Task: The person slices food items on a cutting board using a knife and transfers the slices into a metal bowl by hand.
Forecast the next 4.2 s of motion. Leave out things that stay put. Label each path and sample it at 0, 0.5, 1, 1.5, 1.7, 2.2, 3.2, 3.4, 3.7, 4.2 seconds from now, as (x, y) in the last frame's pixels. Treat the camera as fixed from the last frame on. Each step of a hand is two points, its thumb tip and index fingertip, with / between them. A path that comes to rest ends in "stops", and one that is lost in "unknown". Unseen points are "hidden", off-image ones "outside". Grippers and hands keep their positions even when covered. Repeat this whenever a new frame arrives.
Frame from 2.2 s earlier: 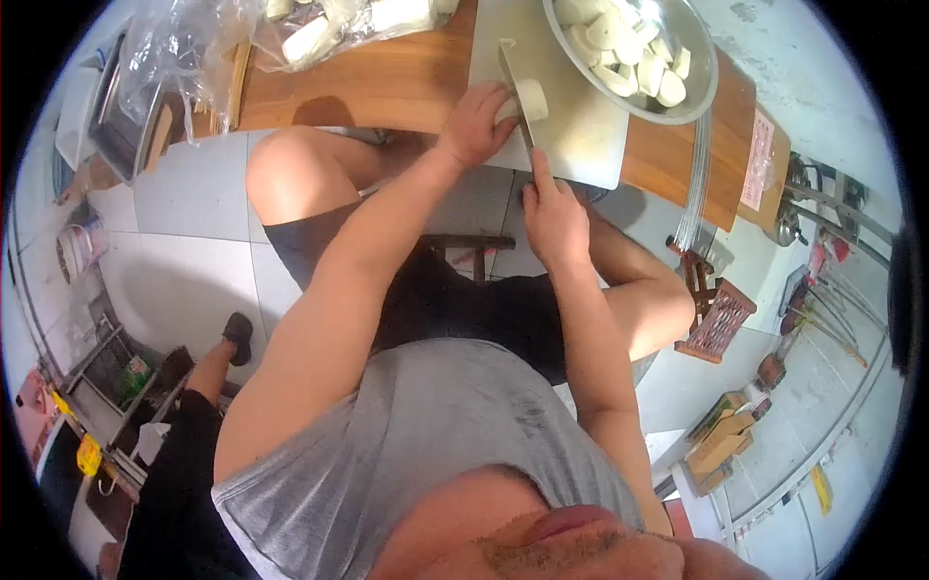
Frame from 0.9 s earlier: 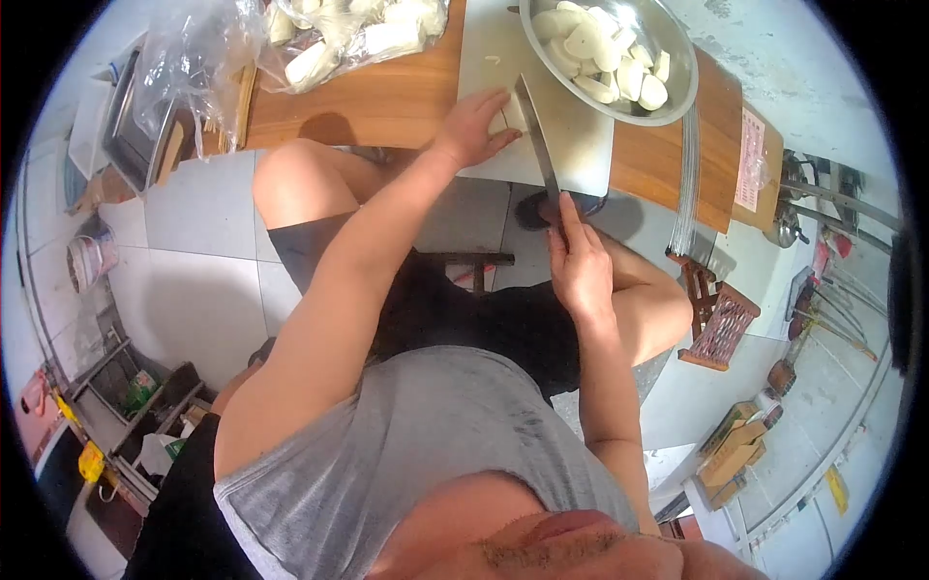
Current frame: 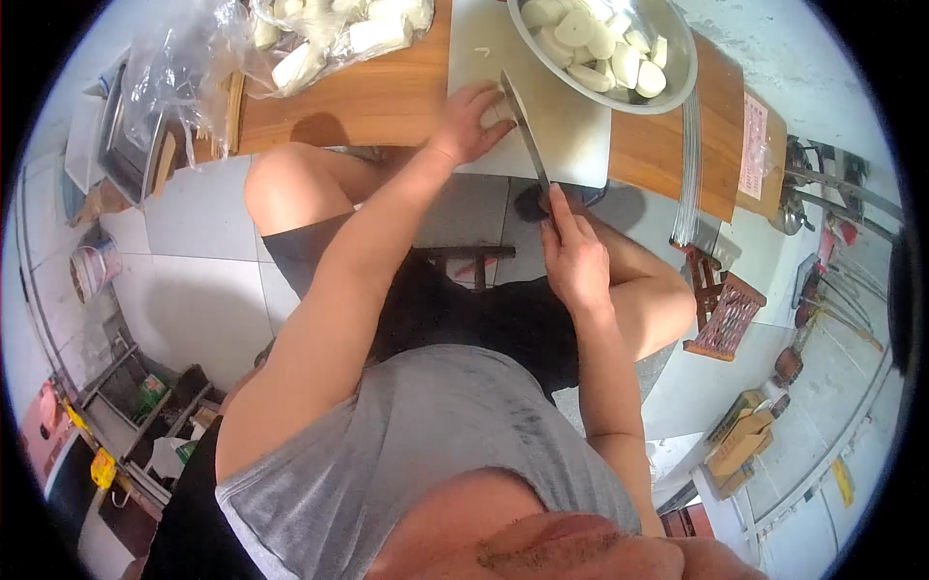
steel cleaver: (531, 145) (525, 130) (522, 123) (524, 133) (516, 110) (522, 133) (525, 165) (506, 160) (500, 159) (498, 160)
left hand: (509, 123)/(502, 94) (509, 122)/(504, 95) (507, 121)/(502, 94) (508, 122)/(502, 95) (507, 122)/(502, 95) (507, 123)/(501, 95) (486, 127)/(469, 93) (477, 130)/(466, 104) stops
right hand: (546, 228)/(555, 187) (543, 213)/(549, 172) (540, 206)/(545, 165) (542, 204)/(547, 165) (537, 188)/(541, 150) (534, 198)/(539, 160) (538, 250)/(549, 210) (523, 245)/(531, 205) (516, 242)/(521, 202) (513, 243)/(518, 201)

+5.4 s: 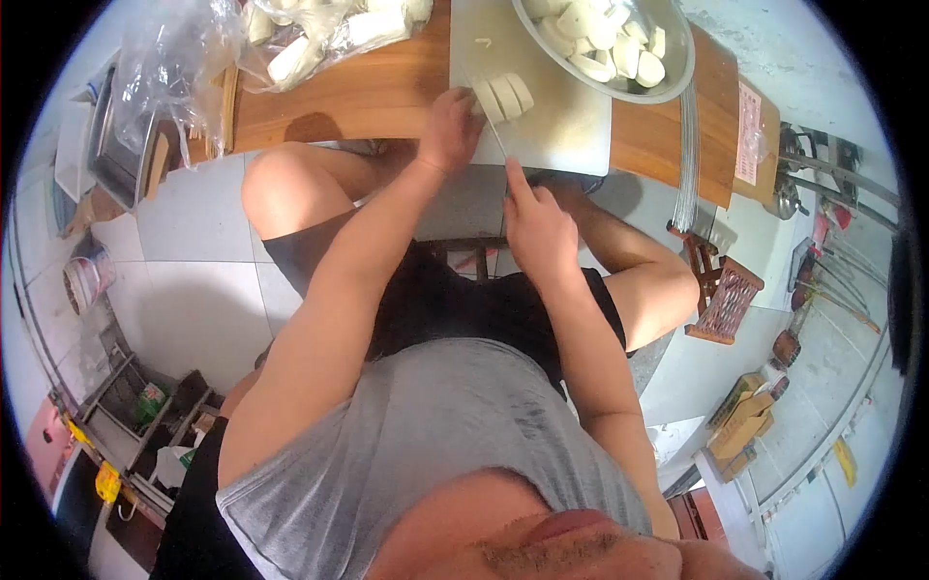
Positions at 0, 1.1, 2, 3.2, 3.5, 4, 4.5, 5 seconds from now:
steel cleaver: (492, 128) hidden (515, 171) (590, 182) (593, 169) (578, 164) (569, 167) (570, 170)
white steamed bun: (501, 100) (501, 100) (502, 100) (551, 30) outside outside outside outside
left hand: (480, 118)/(474, 96) (477, 121)/(474, 99) (481, 122)/(471, 92) (589, 56)/(555, 7) outside (632, 4)/outside (425, 60)/(417, 60) (344, 3)/outside

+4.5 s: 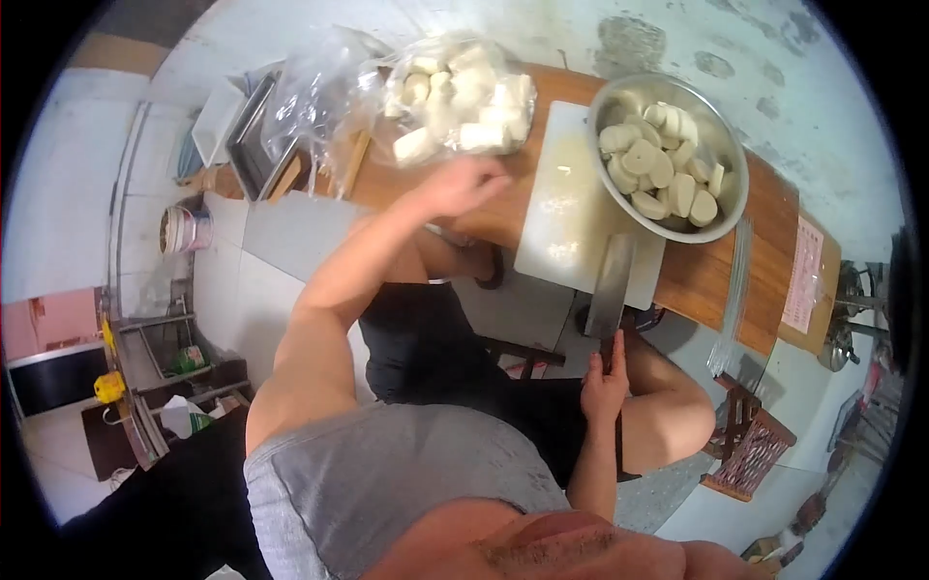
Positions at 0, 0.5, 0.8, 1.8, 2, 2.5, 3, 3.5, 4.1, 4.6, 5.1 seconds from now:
steel cleaver: (611, 294) (614, 299) (610, 296) (606, 304) (606, 303) (572, 266) (563, 260) stops
white steamed bun: hidden hidden (471, 89) (564, 224) (564, 221) (556, 226) (561, 225) stops
left hand: (503, 179)/(499, 177) (461, 109)/(451, 92) (489, 103)/(472, 86) (550, 215)/(550, 217) (557, 222)/(540, 225) (553, 244)/(549, 211) (553, 241)/(554, 216) (539, 232)/(539, 206) (552, 242)/(553, 214) (552, 231)/(552, 215) (552, 229)/(554, 217)
right hand: (594, 357)/(615, 333) (599, 360)/(621, 334) (594, 360)/(618, 335) (592, 359)/(617, 335) (591, 361)/(613, 337) (565, 340)/(582, 308) (556, 332)/(572, 299) (553, 332)/(569, 298) stops

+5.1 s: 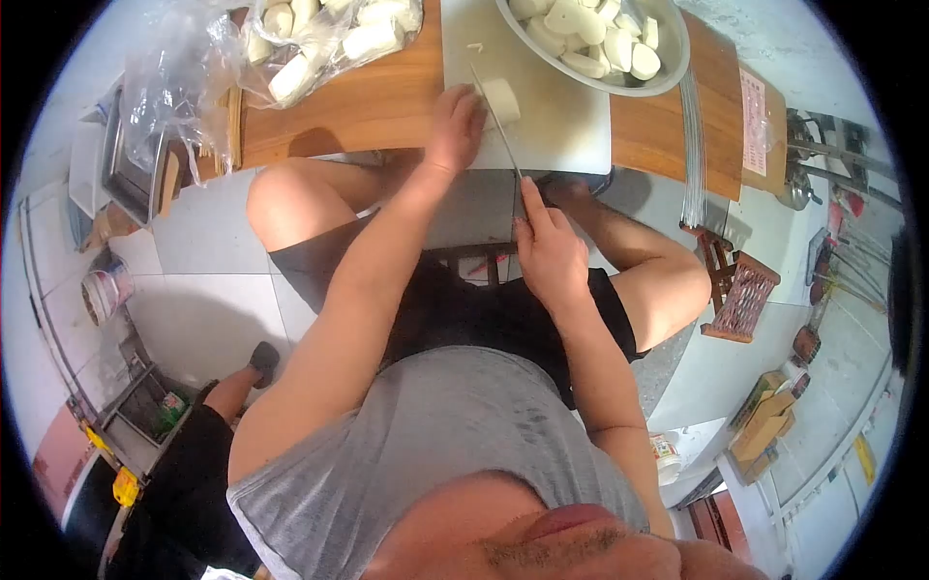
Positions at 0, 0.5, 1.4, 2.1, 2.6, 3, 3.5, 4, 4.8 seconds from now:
steel cleaver: (504, 139) (507, 139) (503, 135) (499, 122) (499, 124) (491, 112) (495, 120) (503, 135) (527, 134)
left hand: (481, 113)/(480, 99) (466, 106)/(464, 89) (482, 106)/(481, 95) (482, 103)/(480, 93) (480, 105)/(481, 95) (483, 102)/(480, 96) (484, 104)/(480, 97) (484, 109)/(478, 91) (502, 113)/(496, 89)
right hand: (520, 224)/(526, 181) (519, 223)/(527, 181) (515, 214)/(522, 173) (512, 199)/(517, 159) (511, 196)/(518, 154) (505, 186)/(511, 146) (507, 194)/(513, 154) (519, 216)/(525, 175) (542, 214)/(550, 174)

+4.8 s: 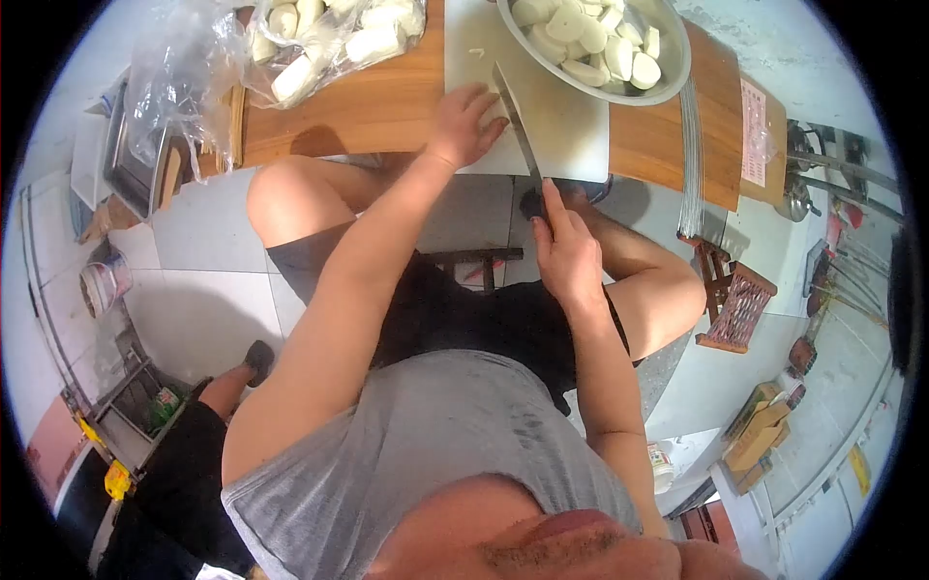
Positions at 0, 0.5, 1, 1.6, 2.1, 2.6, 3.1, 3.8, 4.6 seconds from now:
steel cleaver: (524, 141) (524, 143) (521, 142) (523, 140) (517, 127) (510, 109) (518, 135) (516, 133) (488, 153)
left hand: (501, 120)/(496, 95) (501, 118)/(496, 96) (502, 118)/(497, 96) (502, 117)/(498, 95) (502, 119)/(499, 97) (501, 117)/(499, 96) (500, 117)/(498, 96) (502, 119)/(498, 94) (466, 123)/(460, 101)
right hand: (538, 221)/(546, 181) (534, 224)/(544, 183) (532, 224)/(541, 182) (532, 217)/(541, 176) (530, 204)/(537, 166) (526, 184)/(532, 145) (526, 203)/(534, 164) (528, 199)/(535, 165) (505, 236)/(514, 197)

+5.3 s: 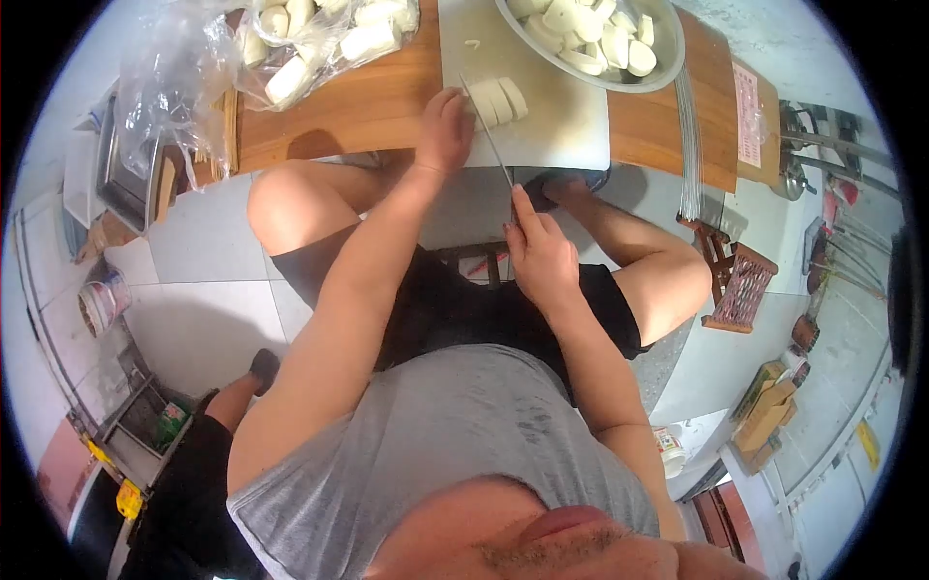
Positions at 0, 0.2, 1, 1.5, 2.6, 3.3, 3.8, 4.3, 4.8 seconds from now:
steel cleaver: (493, 148) (494, 149) (484, 133) (480, 125) (478, 122) (476, 120) (530, 198) (587, 195) (588, 190)
left hand: (468, 117)/(464, 95) (469, 117)/(465, 97) (467, 117)/(465, 100) (470, 115)/(467, 100) (469, 115)/(466, 101) (468, 117)/(464, 99) (476, 122)/(464, 93) (526, 122)/(504, 74) (522, 115)/(501, 68)
right hand: (509, 230)/(515, 189) (508, 231)/(514, 190) (497, 217)/(503, 173) (493, 206)/(500, 164) (491, 196)/(496, 153) (490, 193)/(497, 154) (545, 276)/(557, 239) (584, 263)/(601, 232) (587, 257)/(603, 226)

